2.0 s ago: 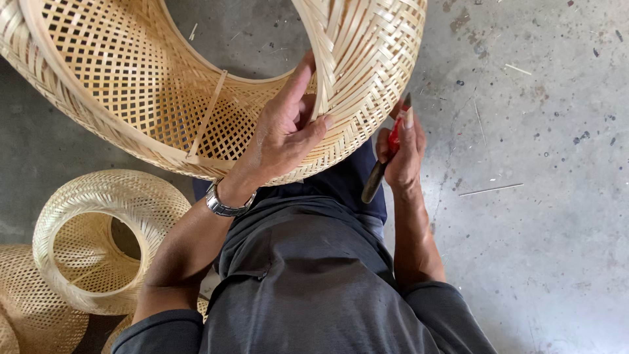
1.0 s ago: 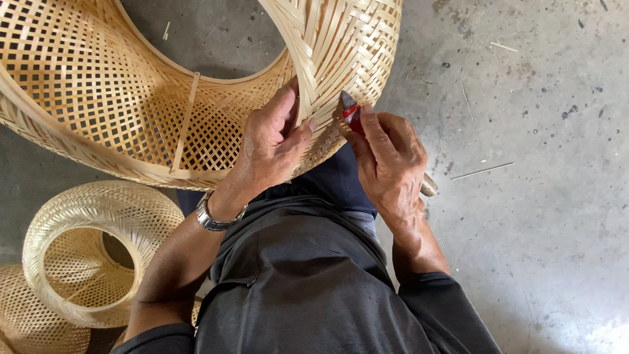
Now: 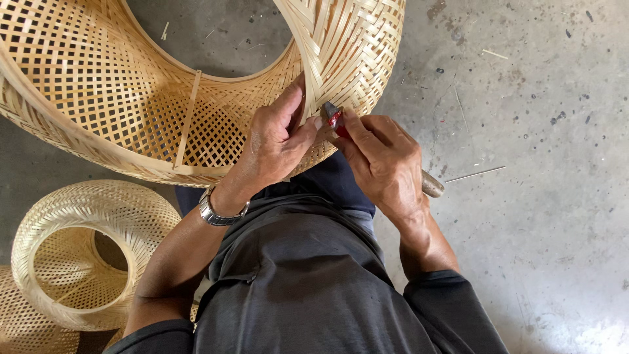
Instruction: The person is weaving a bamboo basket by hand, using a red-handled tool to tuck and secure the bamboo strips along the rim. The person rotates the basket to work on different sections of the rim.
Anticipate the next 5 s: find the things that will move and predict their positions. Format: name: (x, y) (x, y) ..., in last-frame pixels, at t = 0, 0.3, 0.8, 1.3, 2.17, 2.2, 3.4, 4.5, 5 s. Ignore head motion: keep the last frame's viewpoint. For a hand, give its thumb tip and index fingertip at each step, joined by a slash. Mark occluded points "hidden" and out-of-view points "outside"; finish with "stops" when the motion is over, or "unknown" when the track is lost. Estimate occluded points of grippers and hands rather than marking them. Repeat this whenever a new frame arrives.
red-wrapped knife with wooden handle: (381, 148) (375, 151) (382, 153) (385, 160) (386, 147) (385, 148) (387, 134) (376, 134) (373, 132)
left hand: (317, 116)/(314, 68) (315, 116)/(314, 68) (319, 114)/(318, 65) (319, 114)/(321, 73) (320, 115)/(319, 73) (319, 114)/(320, 72) (310, 110)/(318, 66) (309, 121)/(321, 77) (318, 113)/(329, 77)
right hand: (336, 141)/(345, 110) (338, 143)/(344, 113) (336, 143)/(342, 113) (338, 145)/(350, 115) (351, 132)/(363, 106) (346, 139)/(363, 105) (348, 136)/(327, 101) (340, 130)/(332, 107) (339, 133)/(328, 109)

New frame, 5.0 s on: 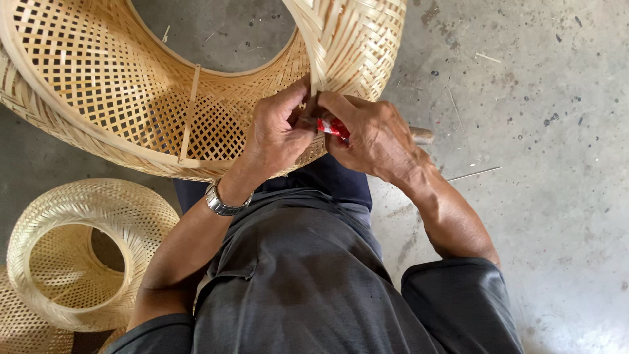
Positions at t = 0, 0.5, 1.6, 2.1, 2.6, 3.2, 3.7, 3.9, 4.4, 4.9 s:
red-wrapped knife with wooden handle: (370, 130) (392, 131) (385, 141) (382, 134) (379, 139) (385, 138) (383, 143) (385, 148) (381, 137) (388, 133)
left hand: (316, 111)/(326, 76) (310, 101)/(314, 61) (317, 101)/(314, 92) (316, 98)/(309, 87) (316, 97)/(311, 91) (316, 99)/(313, 91) (316, 97)/(313, 89) (316, 99)/(313, 86) (312, 100)/(315, 61) (322, 98)/(314, 94)
right hand: (336, 131)/(325, 107) (369, 112)/(378, 93) (366, 124)/(375, 92) (353, 118)/(366, 93) (339, 124)/(353, 92) (333, 123)/(349, 91) (334, 129)/(349, 100) (343, 137)/(356, 104) (324, 134)/(332, 78) (357, 114)/(374, 93)

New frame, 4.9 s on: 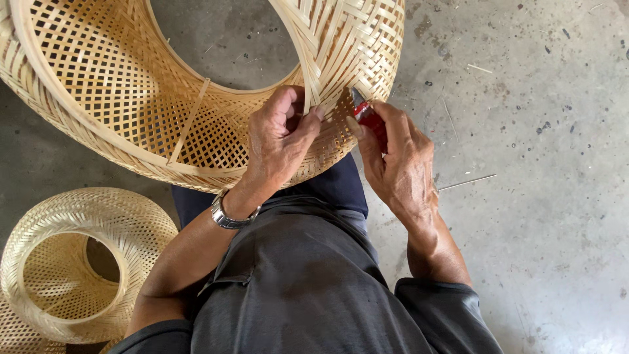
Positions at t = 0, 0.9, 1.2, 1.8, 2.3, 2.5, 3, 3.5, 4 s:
red-wrapped knife with wooden handle: (387, 143) (410, 149) (398, 155) (393, 151) (393, 152) (386, 153) (372, 153) (370, 154) (386, 151)
right hand: (357, 123)/(374, 104) (351, 124)/(371, 97) (342, 134)/(361, 105) (341, 134)/(355, 107) (344, 135)/(357, 114) (346, 136)/(365, 102) (339, 130)/(351, 84) (344, 130)/(348, 91) (365, 127)/(386, 87)

